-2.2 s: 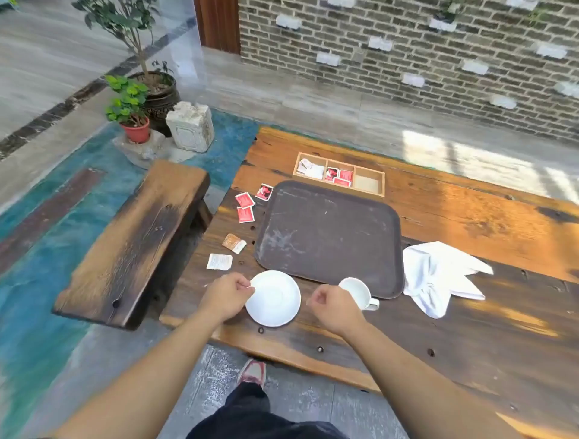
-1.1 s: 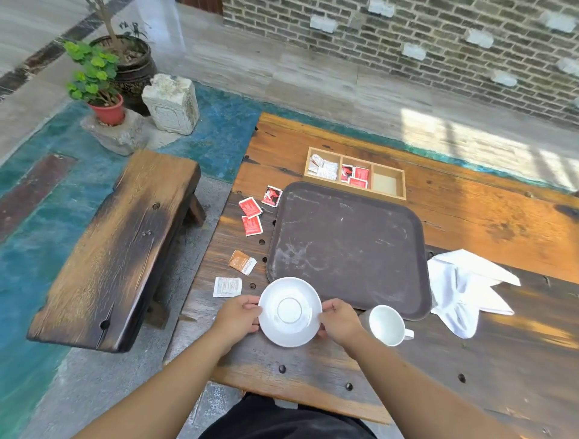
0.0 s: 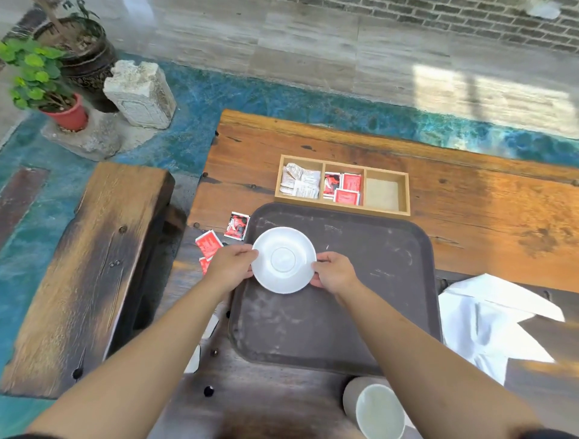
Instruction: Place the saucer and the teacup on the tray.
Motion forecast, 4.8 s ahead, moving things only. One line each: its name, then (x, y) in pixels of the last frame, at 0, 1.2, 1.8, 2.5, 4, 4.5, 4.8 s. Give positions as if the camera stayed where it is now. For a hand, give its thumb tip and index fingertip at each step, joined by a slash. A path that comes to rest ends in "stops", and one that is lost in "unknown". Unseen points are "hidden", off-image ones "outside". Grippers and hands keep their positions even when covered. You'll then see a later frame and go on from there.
white teacup: (376, 410) (376, 410) (374, 410) (360, 424) (286, 247) stops
left hand: (255, 252)/(258, 251) (290, 312)/(290, 307) (309, 404)/(313, 353) (303, 407)/(307, 354) (276, 346)/(271, 295) (270, 292)/(261, 284) (279, 271)/(265, 231)
right hand: (315, 268)/(313, 262) (351, 309)/(352, 309) (407, 405)/(398, 414) (388, 429)/outside (306, 255)/(303, 267) (307, 254)/(305, 265) (300, 261)/(306, 258)

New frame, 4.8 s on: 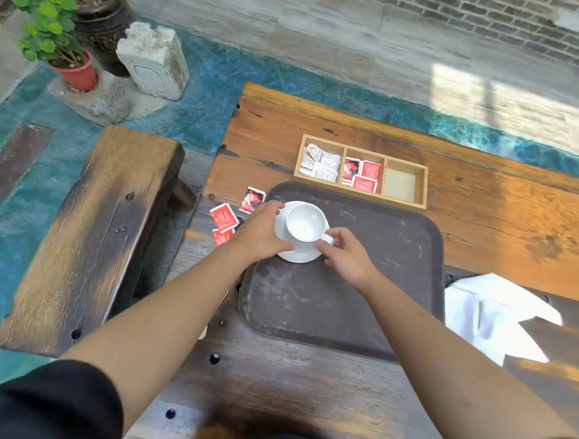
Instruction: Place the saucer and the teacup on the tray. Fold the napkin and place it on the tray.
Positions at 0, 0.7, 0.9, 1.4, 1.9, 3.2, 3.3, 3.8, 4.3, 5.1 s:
white cloth napkin: (493, 316) (493, 316) (493, 316) (493, 316) (493, 316) (521, 358) (525, 362) (458, 357) (415, 310) (432, 336)
left hand: (295, 248)/(283, 208) (315, 245)/(295, 206) (316, 244)/(294, 207) (297, 253)/(283, 223) (318, 316)/(311, 307) (528, 403)/(521, 398) (543, 405)/(532, 399) (576, 350)/(551, 349) (451, 285)/(424, 290) (511, 314)/(498, 317)
right hand: (317, 241)/(323, 238) (310, 240)/(318, 216) (312, 240)/(318, 214) (323, 249)/(330, 221) (376, 325)/(374, 315) (544, 430)/(545, 419) (553, 429)/(552, 411) outside outside (563, 345)/(545, 352)

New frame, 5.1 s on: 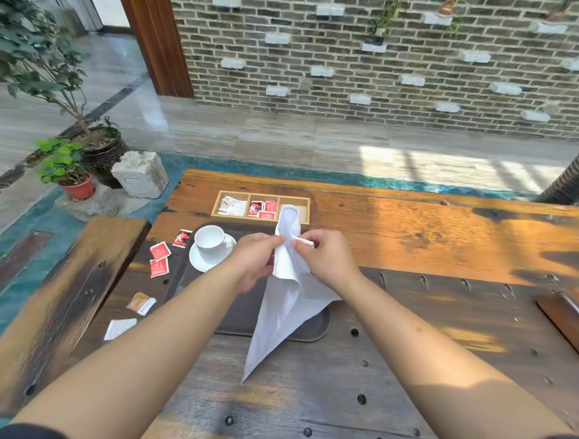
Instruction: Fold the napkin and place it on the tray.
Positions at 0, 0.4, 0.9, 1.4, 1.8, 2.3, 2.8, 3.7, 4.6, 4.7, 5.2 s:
white cloth napkin: (288, 291) (280, 296) (279, 292) (292, 285) (281, 227) (277, 254) (267, 336) (269, 318) stops
left hand: (284, 239)/(284, 246) (278, 237)/(281, 241) (260, 232)/(258, 239) (253, 253)/(263, 221) (244, 184)/(226, 186) (232, 256)/(228, 254) (225, 390)/(223, 389) (237, 291)/(222, 303) (247, 321)/(245, 315) (249, 350)/(250, 329) (235, 343)/(246, 323)
right hand: (294, 240)/(293, 250) (290, 257)/(281, 252) (297, 262)/(283, 253) (314, 238)/(298, 233) (332, 189)/(325, 193) (329, 247)/(318, 247) (312, 383)/(308, 391) (304, 295)/(304, 300) (290, 315)/(294, 305) (285, 335)/(287, 318) (298, 340)/(291, 331)

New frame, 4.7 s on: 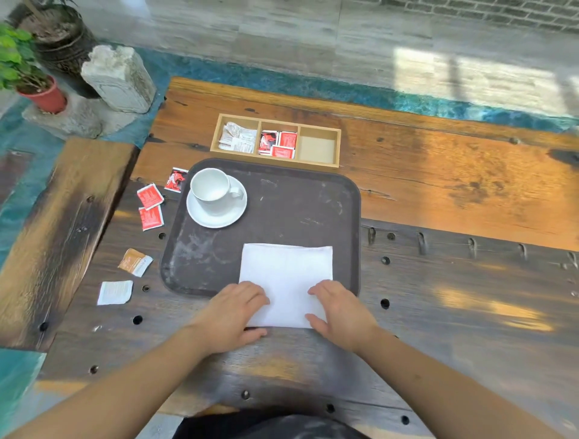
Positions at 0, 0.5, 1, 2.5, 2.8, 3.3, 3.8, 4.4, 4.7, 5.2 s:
white cloth napkin: (286, 284) (286, 282) (287, 265) (287, 258) (282, 270) (286, 268) (287, 258) (285, 260) (287, 256) (302, 216)
left hand: (266, 330)/(266, 302) (249, 315)/(261, 290) (252, 259)/(244, 267) (257, 270)/(263, 271) (244, 277)/(238, 276) (274, 300)/(279, 278) (270, 259)/(259, 275) (270, 260)/(261, 253) (278, 255)/(278, 258) (293, 214)/(291, 214)
right hand: (308, 314)/(310, 290) (323, 317)/(313, 303) (319, 260)/(322, 267) (283, 292)/(285, 276) (297, 293)/(291, 286) (301, 290)/(298, 290) (298, 258)/(314, 277) (296, 259)/(303, 261) (298, 256)/(302, 256) (318, 214)/(317, 219)

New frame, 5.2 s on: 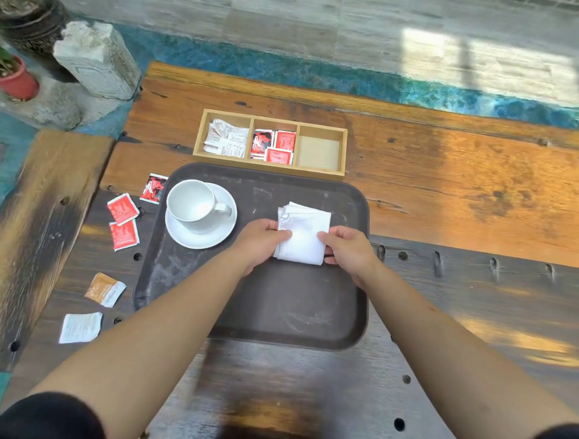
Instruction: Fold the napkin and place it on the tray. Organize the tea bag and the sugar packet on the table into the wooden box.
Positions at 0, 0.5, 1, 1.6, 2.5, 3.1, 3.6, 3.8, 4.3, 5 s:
white cloth napkin: (301, 234) (308, 228) (306, 227) (305, 227) (290, 221) stops
red tea bag: (123, 208) (123, 208) (123, 208) (123, 208) (123, 208) (123, 208) (123, 209) (125, 214) (126, 196) hidden
orange and white sugar packet: (105, 290) (105, 290) (105, 290) (105, 290) (105, 290) (105, 290) (111, 267) (114, 264) (115, 277) (119, 251)
white sugar packet: (81, 328) (81, 328) (81, 328) (81, 328) (88, 319) (93, 313) (104, 291) (112, 288) (115, 283) (119, 256)
left hand: (290, 234)/(289, 233) (293, 228)/(293, 211) (295, 240)/(298, 211) (292, 243)/(298, 216) (104, 328)/(101, 312) (87, 323)/(88, 305) (102, 299)/(102, 260) (101, 291)/(114, 254) (115, 290)/(111, 261) (118, 258)/(113, 239)
right hand: (321, 234)/(319, 239) (319, 231)/(329, 212) (311, 248)/(321, 211) (313, 248)/(319, 221) (185, 304)/(196, 296) (104, 250)/(113, 234) (118, 253)/(111, 211) (121, 233)/(115, 212) (123, 203)/(131, 196) (144, 192)/(151, 178)

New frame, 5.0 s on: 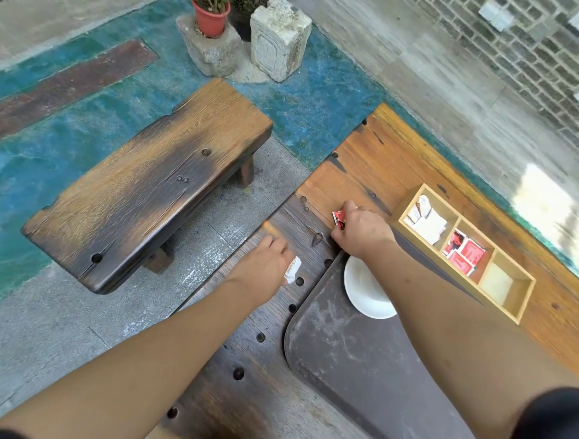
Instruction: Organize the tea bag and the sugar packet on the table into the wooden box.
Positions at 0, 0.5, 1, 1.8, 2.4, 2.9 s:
red and black tea bag: (340, 218) (352, 206) (341, 208) (489, 247) (478, 249) (475, 247)
orange and white sugar packet: (292, 269) (296, 269) (295, 262) (440, 210) (451, 220) (449, 218)
white sugar packet: (290, 273) (295, 272) (297, 263) (441, 214) (451, 226) (448, 224)
left hand: (290, 276)/(291, 253) (289, 273)/(287, 253) (283, 262)/(286, 255) (431, 214)/(433, 207) (444, 238)/(442, 223) (441, 249)/(442, 225)
right hand: (337, 226)/(348, 215) (356, 225)/(348, 214) (356, 214)/(351, 208) (488, 252)/(491, 246) (470, 260)/(479, 245) (463, 259)/(456, 253)

